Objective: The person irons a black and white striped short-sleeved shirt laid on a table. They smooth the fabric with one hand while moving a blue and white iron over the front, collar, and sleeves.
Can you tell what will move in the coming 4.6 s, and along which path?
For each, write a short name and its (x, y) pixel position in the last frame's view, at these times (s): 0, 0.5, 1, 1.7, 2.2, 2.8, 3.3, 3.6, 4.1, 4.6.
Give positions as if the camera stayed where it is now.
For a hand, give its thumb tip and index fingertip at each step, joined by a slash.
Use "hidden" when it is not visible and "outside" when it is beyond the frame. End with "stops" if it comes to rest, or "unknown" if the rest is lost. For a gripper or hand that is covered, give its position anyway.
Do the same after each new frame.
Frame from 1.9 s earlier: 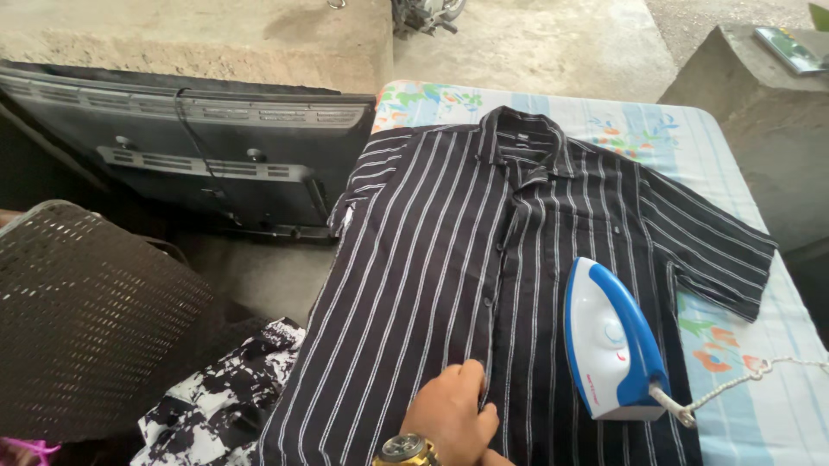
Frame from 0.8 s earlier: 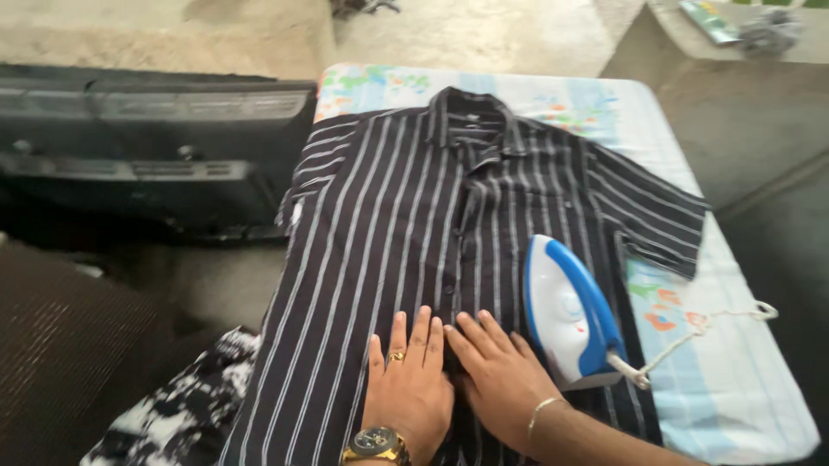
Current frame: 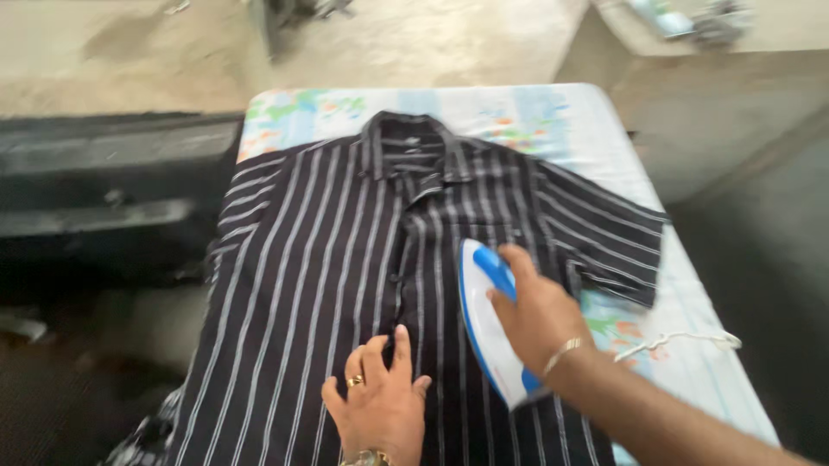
blue and white iron: (503, 321) (481, 270) (503, 246) (512, 211) (521, 211) (551, 214) (586, 205) (601, 216) (629, 220) (668, 227)
left hand: (424, 381)/(398, 328) (436, 371)/(412, 371) (457, 238)/(446, 200) (455, 240)/(442, 200) (455, 239)/(444, 199) (454, 241)/(442, 201) stops
right hand: (497, 292)/(510, 256) (472, 236)/(480, 208) (500, 211)/(512, 186) (510, 177)/(521, 152) (519, 182)/(522, 149) (550, 176)/(555, 148) (579, 179)/(579, 150) (593, 190)/(587, 158) (617, 192)/(613, 160) (663, 196)/(669, 168)

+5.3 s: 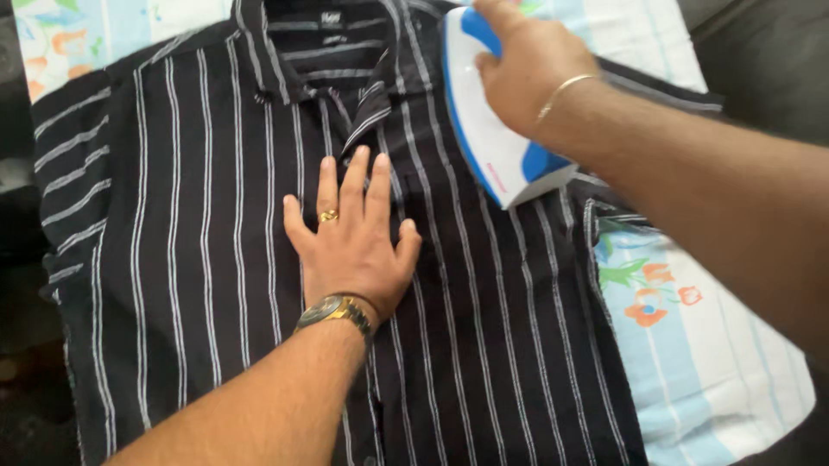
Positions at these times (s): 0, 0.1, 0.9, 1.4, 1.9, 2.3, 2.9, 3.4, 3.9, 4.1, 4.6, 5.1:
blue and white iron: (499, 113) (504, 116) (476, 248) (464, 241) (452, 252) (422, 206) (475, 263) (484, 253) (549, 239) (551, 251) stops
left hand: (408, 224)/(378, 160) (410, 224)/(379, 165) (387, 214)/(364, 153) (395, 210)/(377, 158) (366, 228)/(343, 171) (371, 239)/(348, 179) (377, 241)/(375, 186) (397, 248)/(370, 182) stops
right hand: (479, 54)/outside (484, 66)/(490, 21) (445, 195)/(438, 148) (441, 177)/(439, 141) (414, 189)/(412, 149) (392, 153)/(393, 109) (464, 210)/(465, 164) (473, 203)/(479, 160) (540, 180)/(552, 138) (546, 194)/(559, 151) (544, 201)/(562, 154) (544, 191)/(567, 165)

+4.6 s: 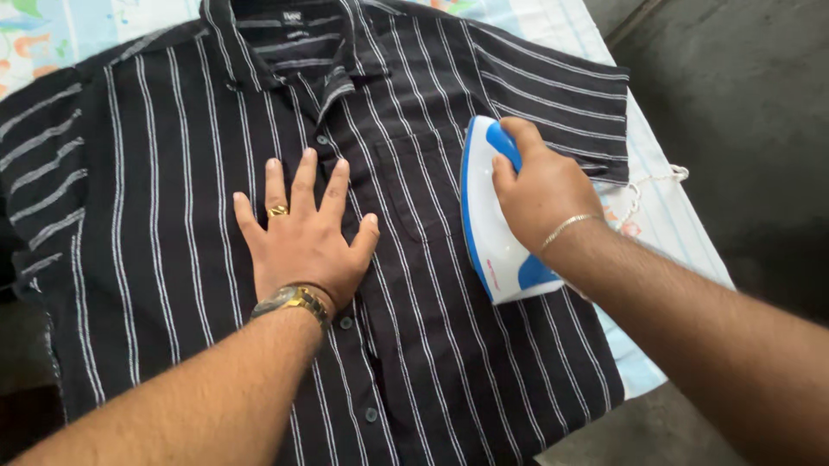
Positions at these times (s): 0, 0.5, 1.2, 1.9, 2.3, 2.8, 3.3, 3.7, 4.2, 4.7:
blue and white iron: (508, 211) (510, 211) (463, 198) (464, 255) (529, 216) (518, 279) (508, 255) (497, 235) (484, 253) (466, 217)
right hand: (501, 159)/(511, 120) (499, 152)/(516, 130) (444, 137)/(454, 112) (450, 205)/(457, 175) (519, 156)/(531, 125) (509, 228)/(515, 195) (498, 210)/(506, 180) (486, 185)/(497, 144) (471, 235)/(461, 183) (441, 181)/(424, 135)

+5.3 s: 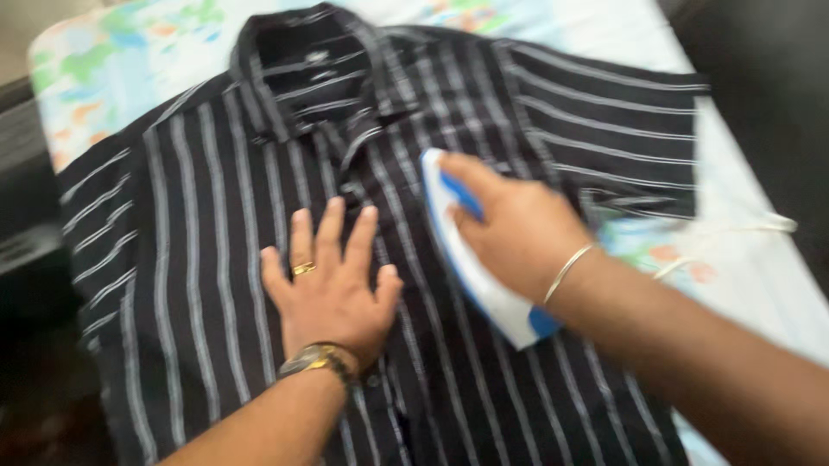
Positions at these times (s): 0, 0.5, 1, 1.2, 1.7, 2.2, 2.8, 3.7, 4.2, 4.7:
blue and white iron: (482, 250) (510, 326) (492, 376) (487, 326) (466, 306) (581, 330) (576, 316) (446, 272) (444, 253) (444, 218)
left hand: (389, 270)/(365, 208) (390, 266)/(369, 209) (386, 267)/(370, 210) (385, 267)/(368, 209) (382, 264)/(368, 208) (379, 264)/(367, 207) (379, 263)/(365, 207) (370, 267)/(355, 209) (373, 265)/(358, 206) (374, 261)/(345, 201)
right hand: (454, 205)/(445, 158) (489, 268)/(481, 218) (481, 320)/(482, 267) (476, 266)/(480, 215) (447, 241)/(444, 189) (562, 287)/(563, 231) (559, 251)/(566, 199) (426, 206)/(418, 151) (426, 189)/(422, 136) (430, 160)/(427, 111)

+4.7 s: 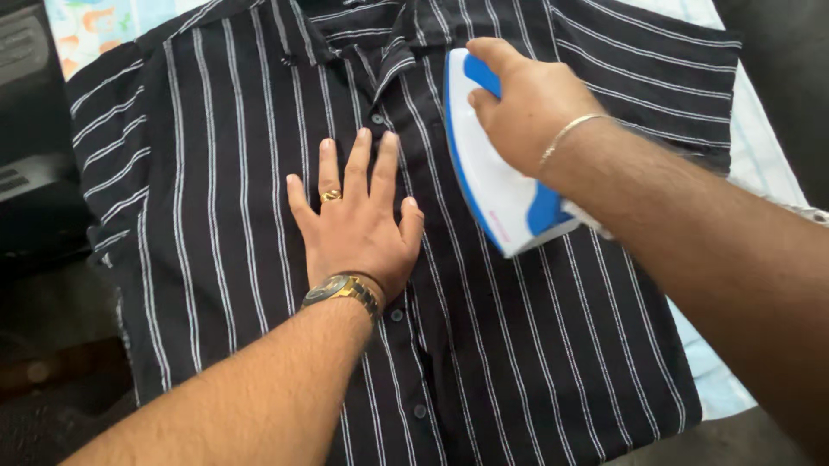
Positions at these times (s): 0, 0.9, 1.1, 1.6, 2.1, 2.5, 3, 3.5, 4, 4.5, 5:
blue and white iron: (500, 155) (521, 182) (521, 182) (521, 182) (521, 182) (521, 182) (521, 182) (521, 182) (513, 192) (514, 183) (584, 179)
left hand: (411, 203)/(386, 137) (343, 121)/(341, 114) (369, 128)/(367, 114) (384, 135)/(381, 133) (385, 141)/(379, 136) (380, 134)/(377, 133) (379, 135)/(373, 132) (356, 134)/(345, 105) (395, 144)/(369, 137) (430, 182)/(430, 147) (488, 174)/(495, 126)
right hand: (483, 100)/(483, 48) (377, 123)/(391, 134) (391, 125)/(388, 132) (399, 127)/(398, 141) (393, 134)/(394, 139) (409, 141)/(386, 127) (399, 132)/(399, 127) (422, 116)/(435, 101) (509, 148)/(514, 101) (517, 156)/(522, 81) (583, 137)/(597, 61)

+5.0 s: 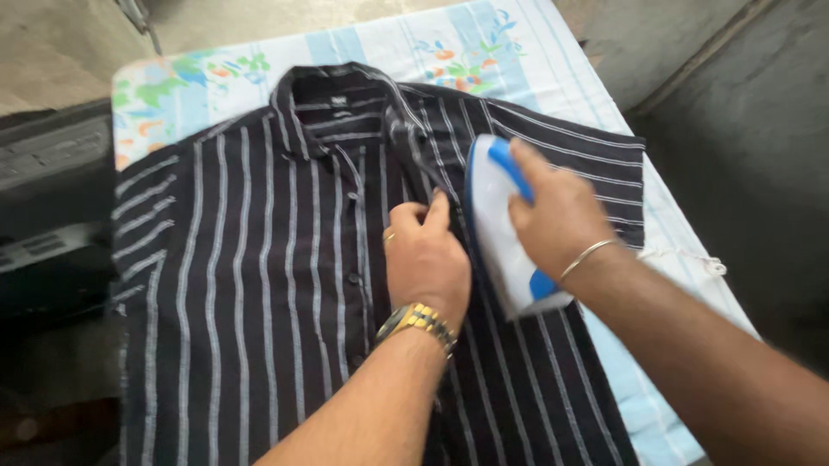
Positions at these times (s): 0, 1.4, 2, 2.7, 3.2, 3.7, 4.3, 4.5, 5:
blue and white iron: (510, 228) (373, 198) (360, 257) (363, 310) (366, 302) (368, 283) (375, 275) (381, 304) (460, 199)
black and white striped shirt: (369, 278) (367, 279) (371, 290) (369, 292) (367, 292) (371, 287) (369, 287) (368, 289) (365, 298)
left hand: (441, 230)/(444, 192) (301, 242)/(278, 255) (311, 265)/(288, 252) (273, 251)/(285, 267) (272, 247)/(284, 264) (269, 241)/(277, 237) (266, 243)/(271, 233) (271, 245)/(272, 232) (338, 297)/(275, 239)
right hand: (509, 196)/(511, 140) (358, 159)/(356, 115) (336, 221)/(332, 173) (342, 284)/(330, 238) (354, 279)/(341, 235) (352, 254)/(341, 209) (363, 242)/(358, 198) (368, 277)/(365, 231) (445, 160)/(450, 114)

